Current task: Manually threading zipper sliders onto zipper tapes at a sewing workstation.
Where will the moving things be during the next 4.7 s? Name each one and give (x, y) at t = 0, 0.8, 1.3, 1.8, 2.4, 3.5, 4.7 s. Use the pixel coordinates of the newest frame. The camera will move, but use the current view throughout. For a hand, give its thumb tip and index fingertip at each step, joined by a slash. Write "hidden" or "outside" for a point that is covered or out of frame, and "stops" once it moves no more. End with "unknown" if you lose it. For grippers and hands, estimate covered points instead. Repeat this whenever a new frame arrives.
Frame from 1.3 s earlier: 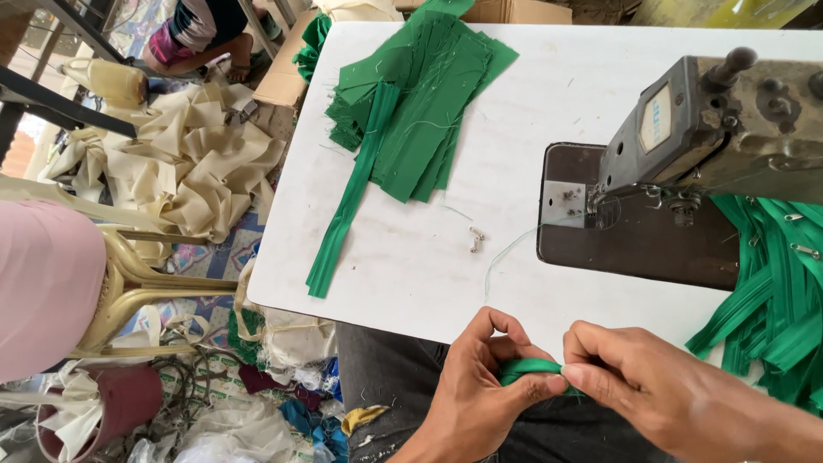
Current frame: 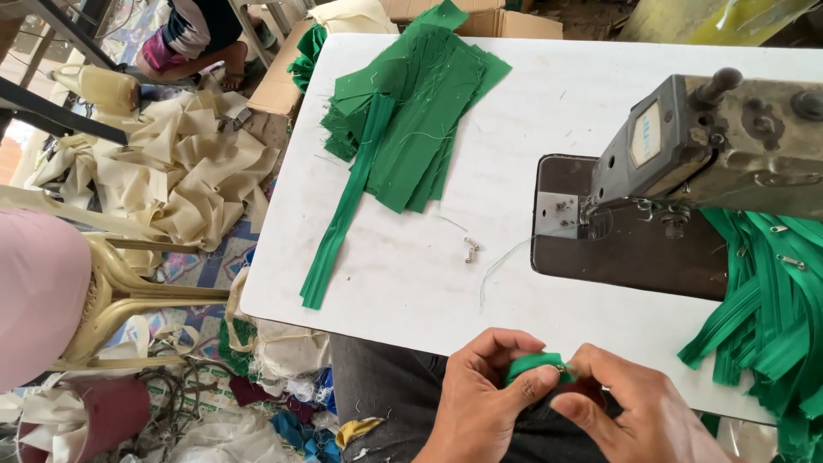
green zipper tape: (534, 365) (546, 371) (531, 386) (522, 401) (566, 377) (548, 376) (559, 377)
left hand: (552, 369)/(540, 347) (554, 377)/(535, 355) (564, 384)/(538, 345) (562, 411)/(548, 357) (572, 391)/(554, 397) (562, 382)/(552, 390) (564, 387)/(548, 407)
right hand: (556, 388)/(575, 397) (566, 373)/(560, 378) (562, 379)/(555, 388) (566, 386)/(574, 410) (588, 352)/(588, 376) (577, 362)/(574, 380) (574, 368)/(579, 390)

